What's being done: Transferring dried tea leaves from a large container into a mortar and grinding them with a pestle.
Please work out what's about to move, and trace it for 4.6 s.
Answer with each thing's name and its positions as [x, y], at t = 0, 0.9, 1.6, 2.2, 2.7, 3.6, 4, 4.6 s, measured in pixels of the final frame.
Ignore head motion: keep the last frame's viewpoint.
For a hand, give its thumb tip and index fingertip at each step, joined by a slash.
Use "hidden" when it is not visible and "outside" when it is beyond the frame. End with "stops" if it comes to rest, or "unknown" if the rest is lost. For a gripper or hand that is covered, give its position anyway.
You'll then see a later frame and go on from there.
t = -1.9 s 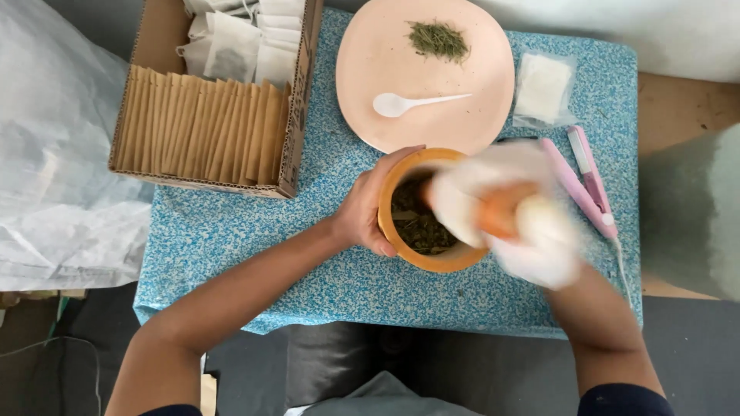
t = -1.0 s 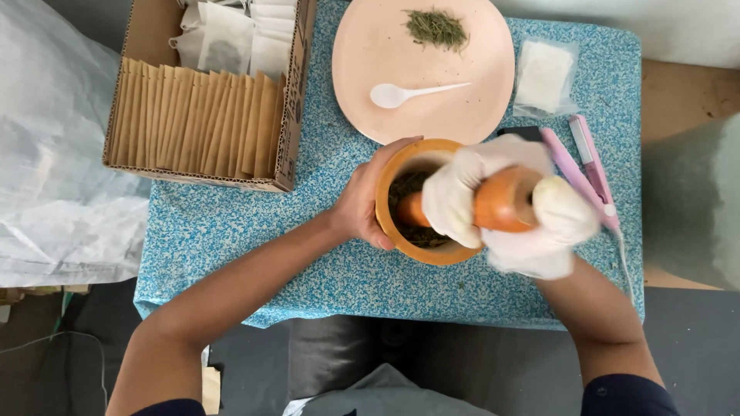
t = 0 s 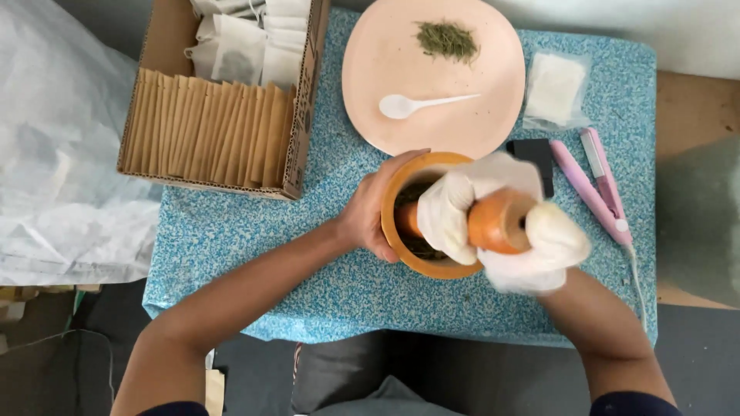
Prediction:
orange wooden pestle: [468, 220] [491, 224] [560, 261] [557, 295] [528, 299] [488, 253] [525, 297] [524, 319]
orange wooden mortar: [438, 215] [449, 223] [497, 267] [507, 309] [507, 309] [473, 263] [466, 259] [446, 262]
left hand: [383, 260]/[419, 146] [399, 259]/[420, 147] [502, 317]/[409, 198] [466, 341]/[351, 210] [361, 282]/[362, 213] [375, 275]/[403, 190] [371, 296]/[396, 203] [359, 322]/[385, 234]
right hand: [465, 268]/[497, 275] [559, 225]/[471, 242] [607, 259]/[544, 283] [684, 346]/[539, 310] [600, 365]/[541, 338] [478, 253]/[499, 268] [634, 354]/[501, 307] [614, 349]/[523, 335]

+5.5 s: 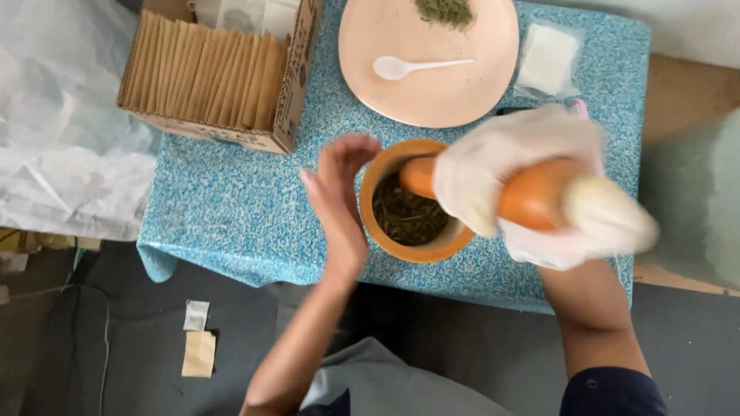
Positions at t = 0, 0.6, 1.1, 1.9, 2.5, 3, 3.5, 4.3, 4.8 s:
orange wooden pestle: [491, 187] [489, 214] [472, 183] [573, 183] [538, 186] [490, 202] [467, 171] [481, 238] [491, 204]
orange wooden mortar: [417, 201] [417, 201] [422, 193] [422, 181] [421, 185] [419, 182] [427, 181] [422, 196] [427, 191]
left hand: [310, 170]/[372, 139] [335, 182]/[390, 144] [428, 289]/[365, 129] [427, 238]/[408, 130] [430, 239]/[415, 134] [447, 234]/[444, 144] [441, 252]/[434, 155] [441, 278]/[417, 195] [444, 266]/[427, 174]
right hand: [567, 156]/[537, 149] [560, 161]/[555, 124] [479, 152]/[444, 186] [605, 122]/[570, 109] [566, 126]/[516, 143] [527, 182]/[508, 218] [491, 114]/[464, 174] [525, 177]/[467, 215] [583, 107]/[548, 165]

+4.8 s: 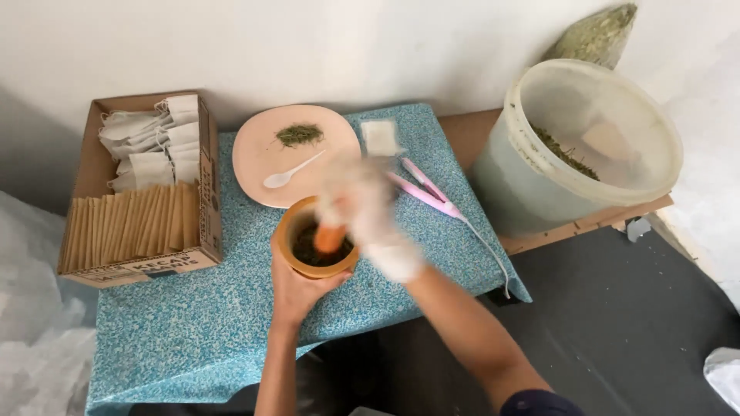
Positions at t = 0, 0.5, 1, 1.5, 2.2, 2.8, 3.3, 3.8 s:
orange wooden pestle: [338, 217] [326, 221] [334, 210] [346, 209] [326, 227] [330, 227] [324, 217] [328, 220]
left hand: [345, 278]/[311, 226] [358, 274]/[320, 221] [360, 270]/[318, 222] [357, 262]/[319, 214] [363, 260]/[324, 209] [347, 271]/[291, 218] [352, 263]/[288, 207] [353, 268]/[314, 213]
right hand: [352, 154]/[352, 185] [302, 179]/[322, 222] [313, 167]/[320, 205] [343, 168]/[338, 202] [326, 179]/[330, 214] [330, 161]/[328, 190] [323, 171]/[318, 187] [319, 188]/[319, 219]

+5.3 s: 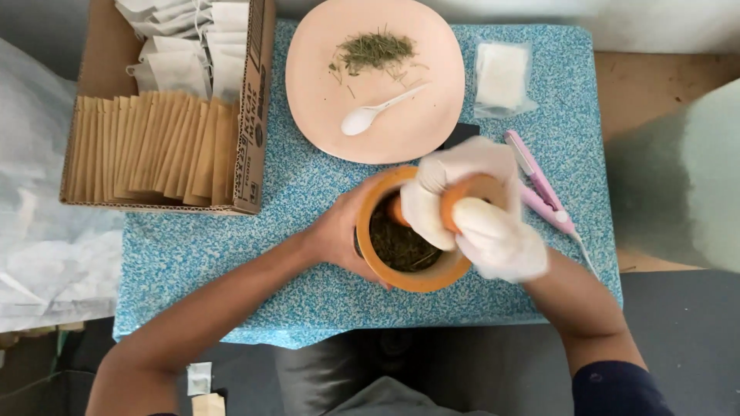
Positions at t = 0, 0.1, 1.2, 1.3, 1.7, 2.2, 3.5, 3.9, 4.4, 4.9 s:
orange wooden pestle: [443, 206] [447, 203] [451, 225] [436, 215] [448, 223] [430, 230] [451, 233] [466, 235] [435, 239] [436, 249]
left hand: [385, 284]/[401, 174] [384, 282]/[402, 174] [383, 286]/[396, 175] [383, 287]/[394, 177] [390, 288]/[384, 175] [374, 290]/[384, 173] [378, 286]/[391, 176] [378, 289]/[381, 173] [380, 287]/[379, 166] [378, 283]/[379, 157]
right hand: [471, 212]/[479, 251] [469, 209]/[473, 252] [462, 223]/[453, 253] [441, 215]/[447, 246] [442, 236]/[443, 263] [430, 231]/[423, 254] [485, 200]/[463, 211] [511, 182]/[512, 151] [458, 223]/[472, 228] [461, 225]/[473, 306]

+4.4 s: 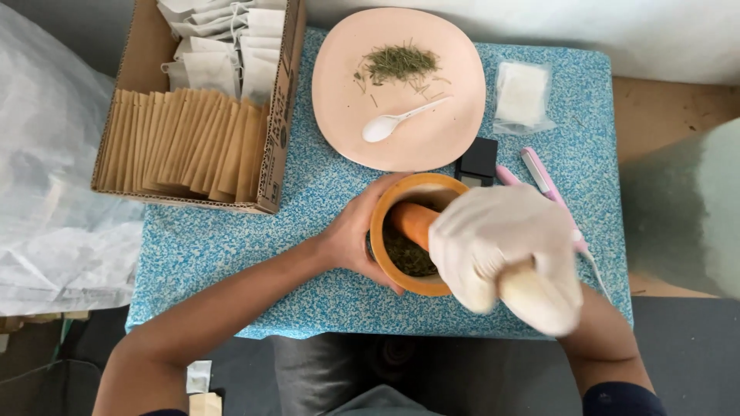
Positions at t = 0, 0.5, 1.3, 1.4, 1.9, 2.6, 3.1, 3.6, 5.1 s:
orange wooden pestle: [465, 246] [469, 254] [490, 256] [468, 241] [457, 251] [470, 269] [451, 265] [460, 253] [473, 234]
left hand: [398, 293]/[405, 174] [397, 288]/[406, 165] [400, 289]/[404, 176] [395, 285]/[402, 173] [393, 286]/[408, 166] [385, 285]/[411, 173] [390, 284]/[415, 172] [395, 282]/[418, 173] [386, 278]/[410, 172]
right hand: [491, 232]/[501, 238] [495, 233]/[502, 312] [645, 324]/[524, 334] [662, 335]/[529, 341] [488, 251]/[444, 287] [476, 240]/[464, 309] [495, 274]/[478, 326] [545, 276]/[489, 293] [511, 251]/[524, 278]

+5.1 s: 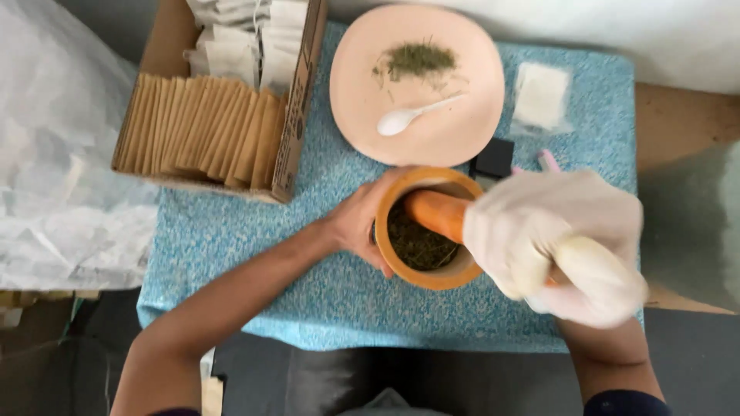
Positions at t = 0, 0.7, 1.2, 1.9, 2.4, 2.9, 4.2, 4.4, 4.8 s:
orange wooden pestle: [486, 233] [464, 234] [479, 247] [479, 221] [478, 240] [508, 235] [490, 241] [472, 242] [486, 239]
right hand: [523, 252]/[535, 280] [478, 247]/[510, 278] [485, 267]/[500, 309] [531, 204]/[522, 225] [503, 217]/[543, 232] [557, 259]/[546, 252] [514, 233]/[498, 228] [476, 262]/[478, 268] [521, 203]/[533, 263]

